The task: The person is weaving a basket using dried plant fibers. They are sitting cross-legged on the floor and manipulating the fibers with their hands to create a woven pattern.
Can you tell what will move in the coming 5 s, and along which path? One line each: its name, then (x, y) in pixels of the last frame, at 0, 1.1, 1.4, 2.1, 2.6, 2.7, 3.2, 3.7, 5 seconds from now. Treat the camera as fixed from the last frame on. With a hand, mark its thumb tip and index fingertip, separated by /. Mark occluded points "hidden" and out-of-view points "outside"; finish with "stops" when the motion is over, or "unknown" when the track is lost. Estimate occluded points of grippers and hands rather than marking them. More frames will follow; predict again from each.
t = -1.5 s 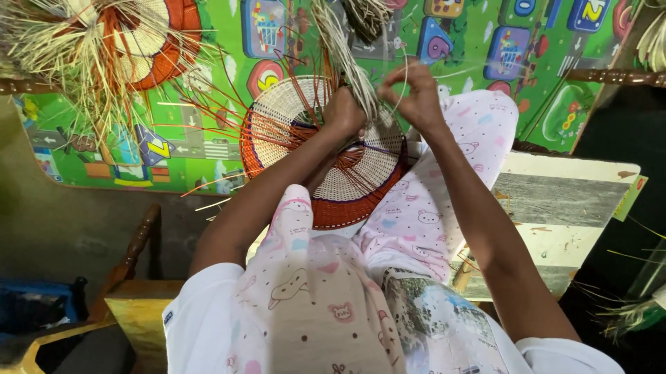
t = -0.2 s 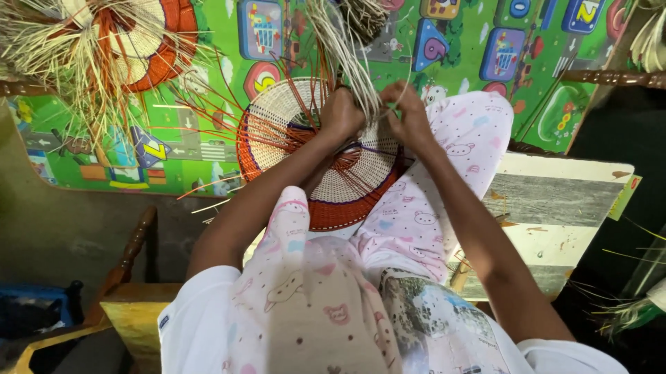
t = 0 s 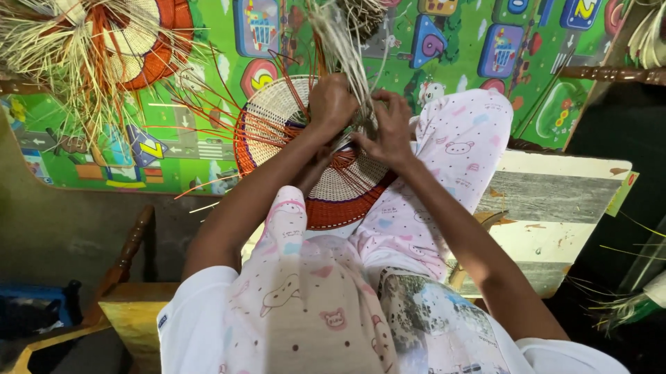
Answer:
left hand: (348, 98)/(346, 99) (355, 123)/(374, 82) (382, 177)/(398, 132) (373, 116)/(379, 101) (369, 101)/(372, 91) (375, 98)/(366, 97) (377, 87)/(378, 99) (377, 100)/(375, 99) (372, 75)/(372, 86)
right hand: (364, 121)/(365, 107) (484, 239)/(523, 221) (464, 148)/(458, 137) (387, 101)/(389, 100) (391, 75)/(383, 77) (445, 17)/(434, 18) (483, 11)/(462, 24) (373, 114)/(372, 105) (379, 110)/(372, 103)

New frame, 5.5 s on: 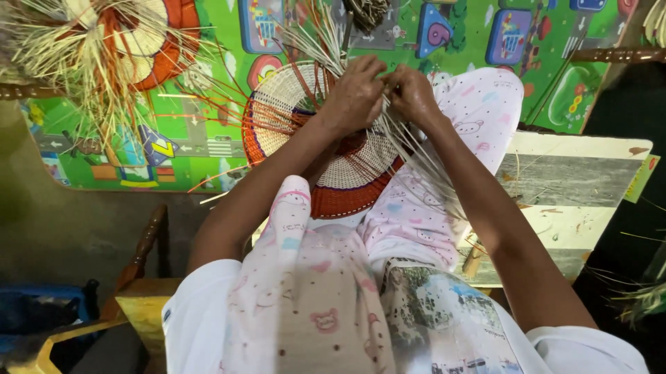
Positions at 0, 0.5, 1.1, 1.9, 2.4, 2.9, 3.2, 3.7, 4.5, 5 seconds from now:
round orange and cream woven basket with loose fiber ends: (325, 140) (325, 135) (327, 129) stops
left hand: (382, 95)/(387, 83) (320, 143)/(318, 141) (280, 188)/(269, 192) (346, 93)/(336, 100) (318, 69)/(324, 78) (320, 82)/(324, 85) (329, 88)/(322, 102) (323, 91)/(329, 92) (320, 86)/(314, 87) (327, 79)/(323, 81)
right hand: (389, 91)/(382, 86) (404, 93)/(390, 84) (404, 92)/(393, 82) (360, 115)/(353, 119) (377, 107)/(368, 105) (448, 80)/(439, 73) (454, 80)/(446, 73) (449, 78)/(440, 71) (445, 78)/(437, 74) (444, 80)/(436, 75)

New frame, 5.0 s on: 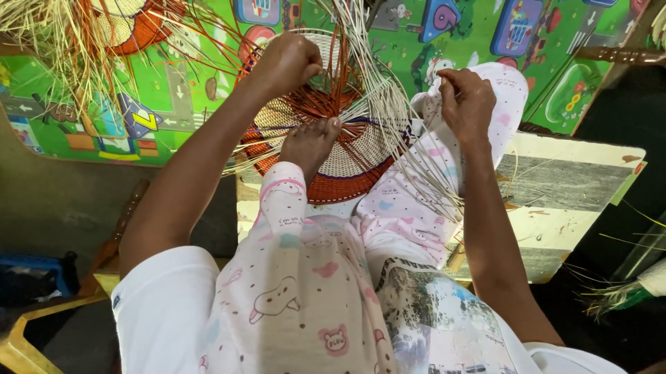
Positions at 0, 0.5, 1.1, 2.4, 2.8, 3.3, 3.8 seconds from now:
left hand: (324, 68)/(319, 70) (341, 50)/(328, 56) (353, 82)/(348, 100) (370, 93)/(369, 98) (365, 99)/(366, 102) (353, 89)/(358, 92) (371, 87)/(365, 95)
right hand: (447, 80)/(440, 74) (446, 80)/(439, 73) (383, 103)/(380, 77) (373, 61)/(376, 59) (379, 80)/(380, 84) (389, 77)/(387, 71) (378, 79)/(380, 76)

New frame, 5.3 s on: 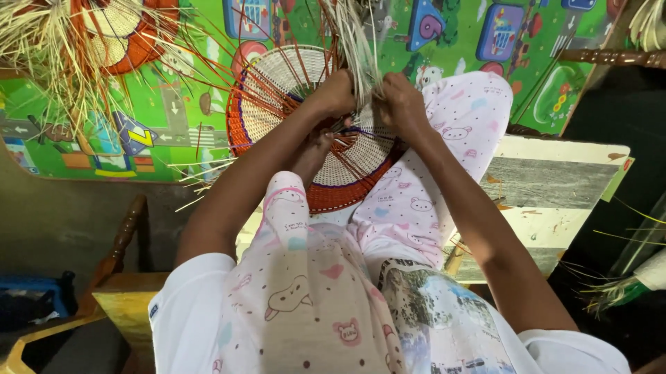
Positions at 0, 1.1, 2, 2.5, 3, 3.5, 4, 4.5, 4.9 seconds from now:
left hand: (360, 104)/(363, 98) (359, 103)/(360, 89) (357, 104)/(355, 87) (360, 101)/(358, 90) (360, 102)/(359, 95) (373, 97)/(363, 88) (360, 75)/(351, 79) outside outside
right hand: (381, 93)/(376, 92) (381, 99)/(379, 95) (381, 80)/(380, 78) (385, 89)/(382, 86) (384, 74)/(384, 72) (382, 69)/(380, 78) (382, 95)/(382, 81) (427, 140)/(427, 138) (488, 217)/(502, 209)

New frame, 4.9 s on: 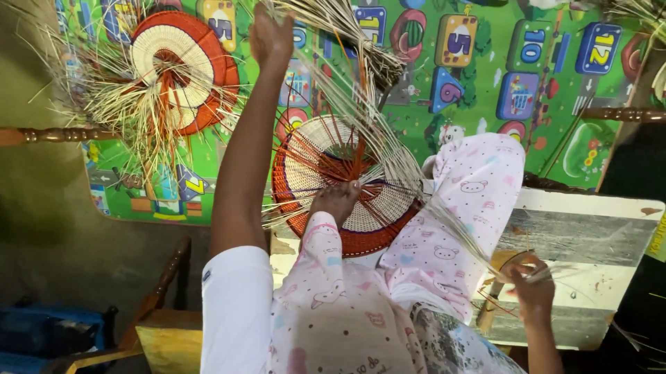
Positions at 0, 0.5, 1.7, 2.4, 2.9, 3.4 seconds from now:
left hand: (294, 20)/(270, 11) (395, 203)/(413, 155) (391, 156)/(402, 144) (396, 146)/(392, 143) (406, 142)/(407, 138) (397, 143)/(390, 143)
right hand: (510, 264)/(524, 257) (442, 166)/(438, 155) (409, 151)/(403, 143) (414, 131)/(407, 127) (481, 102)/(463, 104) (394, 159)/(394, 148)

